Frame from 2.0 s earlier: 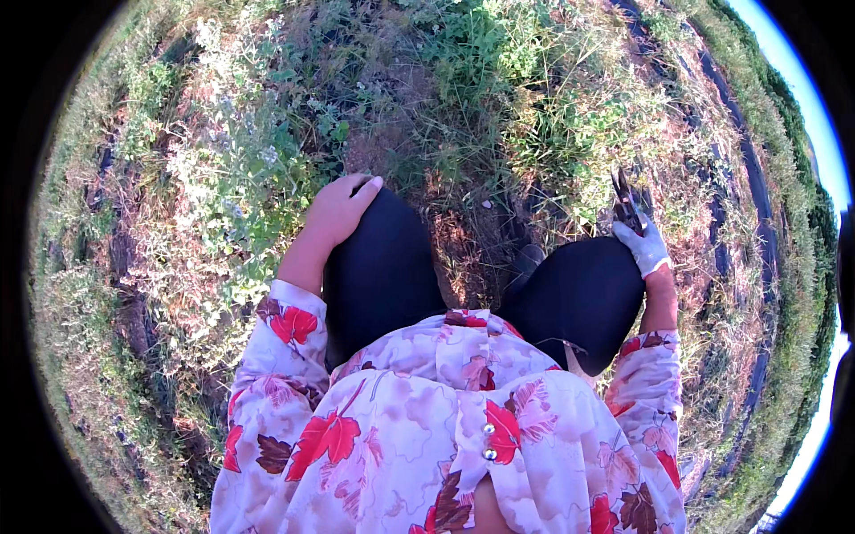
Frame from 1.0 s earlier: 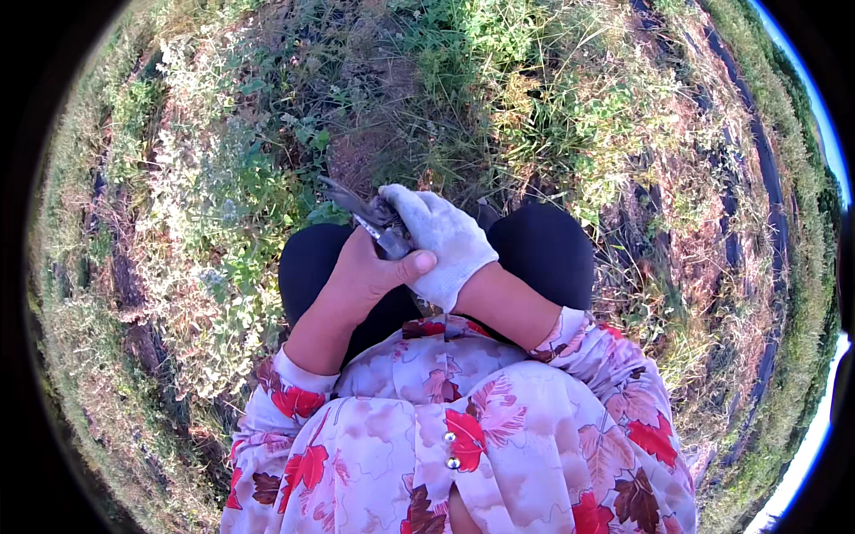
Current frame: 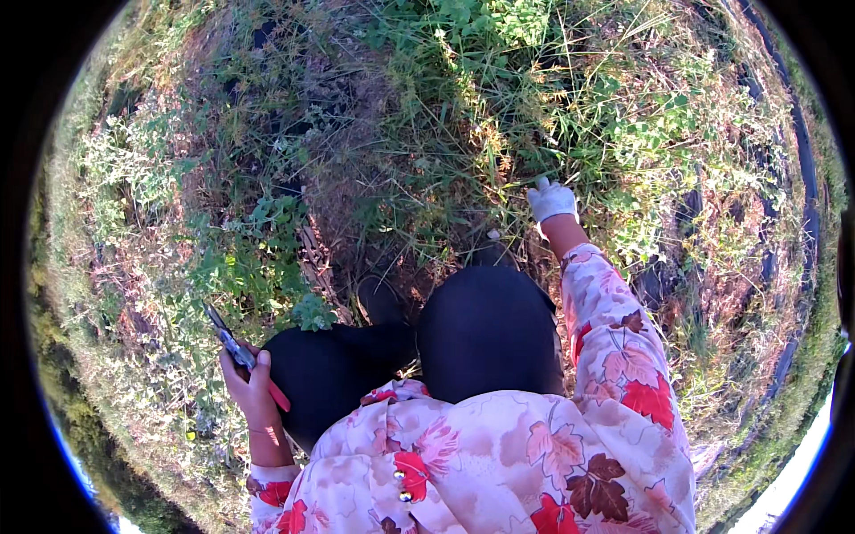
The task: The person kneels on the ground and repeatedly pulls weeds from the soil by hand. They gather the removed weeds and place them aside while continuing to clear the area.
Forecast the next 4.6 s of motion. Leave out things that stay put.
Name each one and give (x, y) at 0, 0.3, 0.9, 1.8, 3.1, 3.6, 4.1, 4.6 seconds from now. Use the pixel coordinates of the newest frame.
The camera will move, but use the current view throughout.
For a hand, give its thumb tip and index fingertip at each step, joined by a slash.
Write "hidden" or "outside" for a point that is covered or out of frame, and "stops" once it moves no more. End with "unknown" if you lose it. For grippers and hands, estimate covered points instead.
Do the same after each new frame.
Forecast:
pruning shears with red handles: (239, 352) (240, 345) (240, 348) (246, 348) (248, 330) (249, 339) (247, 328) (245, 324)
thin grass stalks: hidden (535, 174) (559, 198) hidden hidden hidden hidden hidden
small weed with long stem: hidden hidden hidden hidden (596, 250) (665, 353) hidden hidden
left hand: (262, 354)/(243, 342) (263, 348)/(243, 334) (267, 349)/(248, 338) (270, 347)/(252, 342) (272, 336)/(256, 330) (276, 342)/(258, 334) (274, 332)/(257, 330) (272, 326)/(253, 319)
right hand: (538, 198)/(538, 193) (530, 195)/(537, 191) (562, 228)/(565, 236) (585, 239)/(591, 223) (599, 268)/(600, 262) (684, 369)/(687, 365) (627, 224)/(630, 224) (584, 209)/(583, 206)

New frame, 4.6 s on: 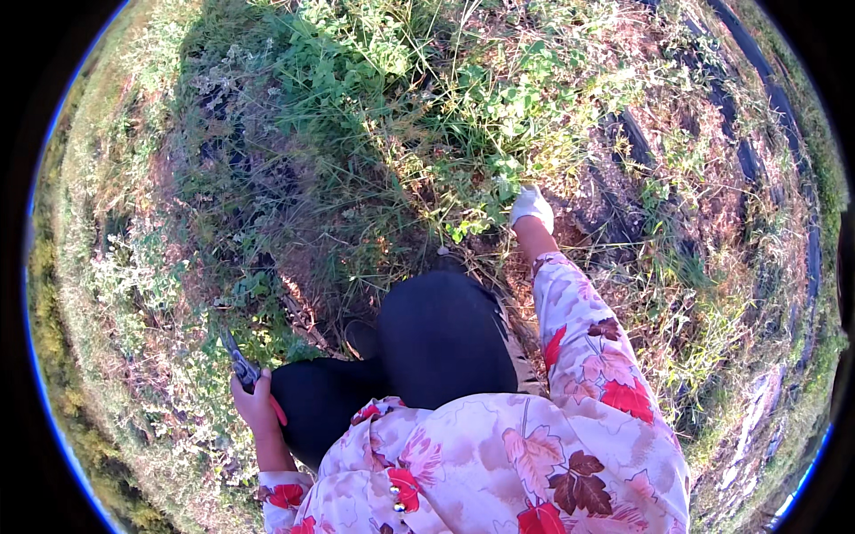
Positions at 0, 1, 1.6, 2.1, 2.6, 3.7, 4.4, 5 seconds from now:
pruning shears with red handles: (246, 372) (248, 369) (247, 366) (247, 367) (249, 362) (250, 372) (250, 363) (252, 350)
small leafy weed sprig: hidden hidden hidden (538, 171) (517, 252) hidden hidden hidden
right hand: (520, 194)/(522, 192) (556, 198)/(557, 195) (560, 206)/(562, 204) (561, 176)/(559, 173) (546, 280)/(548, 280) (504, 187)/(517, 178) (504, 173)/(513, 170) (465, 195)/(469, 188)

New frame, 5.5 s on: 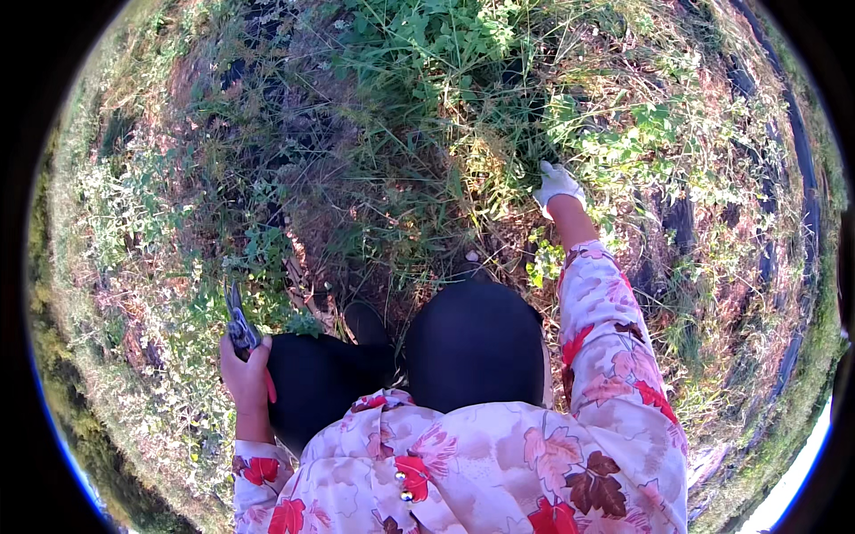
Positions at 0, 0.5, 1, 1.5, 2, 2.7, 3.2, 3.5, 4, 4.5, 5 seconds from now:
pruning shears with red handles: (242, 332) (241, 333) (243, 334) (246, 337) (250, 344) (247, 328) (253, 319) (246, 330) (247, 337) (248, 337) (245, 330)
tuft of long green grass: (529, 144) (529, 150) (530, 157) (528, 230) (697, 346) hidden hidden hidden hidden hidden hidden
small green weed clump: hidden hidden hidden hidden hidden hidden (566, 158) (558, 158) (635, 257) hidden hidden
left hand: (264, 340)/(247, 336) (264, 341)/(249, 340) (265, 342)/(249, 341) (269, 347)/(250, 344) (273, 355)/(255, 353) (269, 336)/(253, 335) (271, 333)/(254, 331) (269, 339)/(252, 338) (272, 343)/(255, 337) (273, 348)/(254, 341) (268, 339)/(252, 339)
right hand: (540, 185)/(543, 168) (529, 179)/(536, 177) (534, 184)/(539, 173) (538, 268)/(549, 266) (720, 346)/(732, 339) (563, 184)/(564, 176) (566, 173)/(574, 187) (560, 185)/(564, 188) (649, 277)/(653, 278) (635, 220)/(639, 209) (547, 203)/(564, 191)

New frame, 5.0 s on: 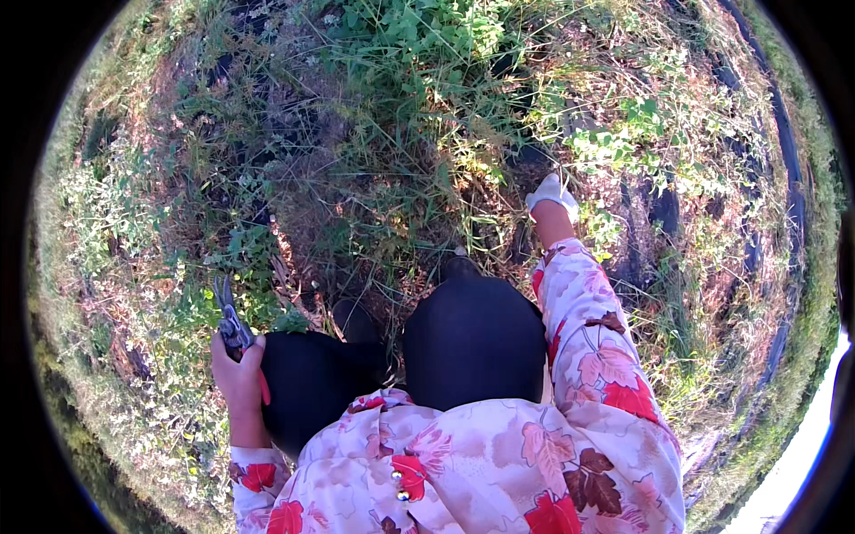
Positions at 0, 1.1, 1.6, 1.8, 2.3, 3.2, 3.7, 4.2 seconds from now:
pruning shears with red handles: (234, 330) (236, 329) (235, 334) (232, 337) (245, 352) (253, 422) (368, 479) (473, 433)
broad-leaved green weed: hidden (583, 136) (557, 173) (531, 204) (701, 358) hidden hidden hidden
left hand: (258, 339)/(241, 339) (257, 337)/(241, 341) (258, 342)/(242, 344) (259, 346)/(240, 345) (272, 365)/(244, 353) (287, 437)/(256, 416) (404, 507)/(383, 466) (408, 466)/(405, 423)
right hand: (536, 196)/(552, 185) (595, 168)/(591, 162) (561, 195)/(566, 189) (537, 242)/(538, 236) (703, 361)/(716, 354) (506, 502)/(513, 496) (396, 510)/(387, 451) (489, 472)/(472, 416)

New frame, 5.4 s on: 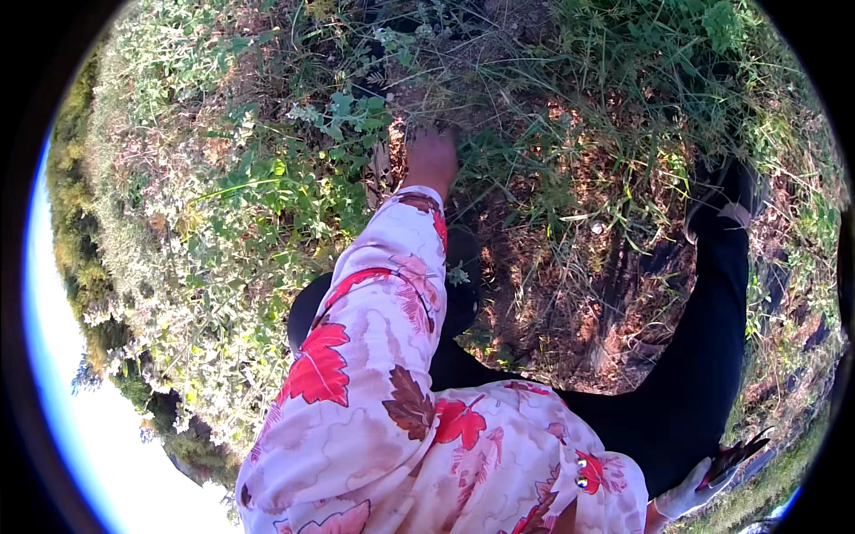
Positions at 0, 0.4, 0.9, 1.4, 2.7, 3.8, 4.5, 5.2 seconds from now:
pruning shears with red handles: (728, 461) (721, 466) (722, 440) (717, 446) (718, 464) (719, 465) (719, 464) (722, 457)
grass tuft with roots: (448, 120) (459, 140) (286, 30) (538, 332) hidden hidden hidden hidden
wispy grass clump: hidden hidden hidden hidden (535, 122) (537, 142) (535, 147) (587, 303)
left hand: (448, 154)/(446, 138) (455, 163)/(446, 161) (322, 46)/(315, 105) (519, 320)/(522, 312) (552, 162)/(543, 137) (554, 184)/(539, 175) (542, 175)/(531, 169) (545, 317)/(544, 309)
right hand: (712, 460)/(734, 457) (709, 460)/(733, 451) (704, 441)/(733, 434) (696, 448)/(730, 439) (698, 463)/(722, 455) (701, 464)/(722, 451) stops

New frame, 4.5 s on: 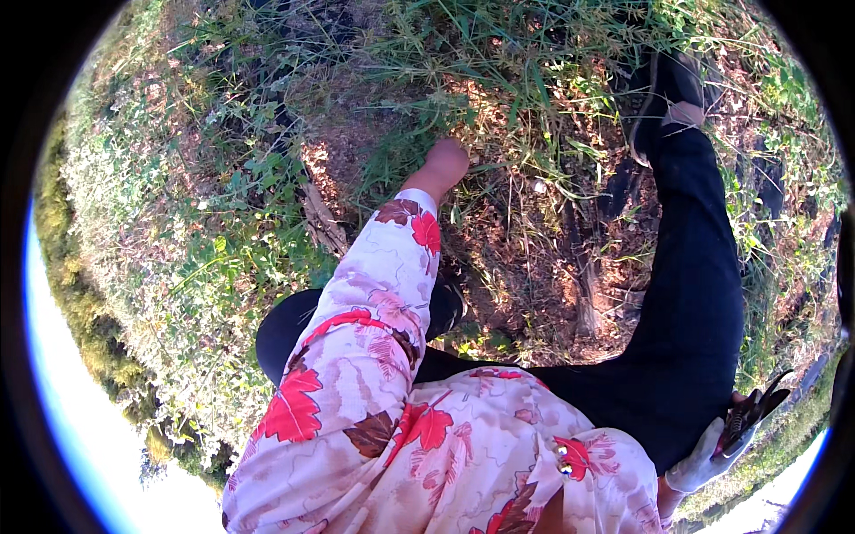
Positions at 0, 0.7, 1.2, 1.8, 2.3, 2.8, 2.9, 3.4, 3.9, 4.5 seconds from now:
pruning shears with red handles: (745, 418) (747, 410) (743, 414) (740, 414) (739, 415) (739, 415) (739, 418) (741, 405) (742, 412) (731, 367)
wispy grass clump: (454, 129) (557, 267) hidden hidden hidden hidden hidden hidden hidden hidden
tall grass with seed heads: hidden hidden (536, 104) (510, 112) (531, 105) (531, 109) (527, 119) (516, 104) (527, 117) (496, 231)
left hand: (470, 154)/(460, 151) (515, 295)/(513, 286) (563, 171)/(573, 150) (535, 158)/(533, 153) (550, 121)/(539, 132) (538, 124)/(534, 130) (531, 138)/(525, 147) (532, 143)/(513, 117) (532, 162)/(518, 150) (471, 285)/(474, 272)
right hand: (720, 422)/(749, 401) (717, 418)/(748, 397) (717, 421)/(750, 400) (714, 419)/(747, 400) (712, 423)/(747, 401) (713, 421)/(749, 400) (713, 422)/(749, 400) (711, 419)/(750, 394) (714, 424)/(749, 399) (710, 381)/(747, 361)

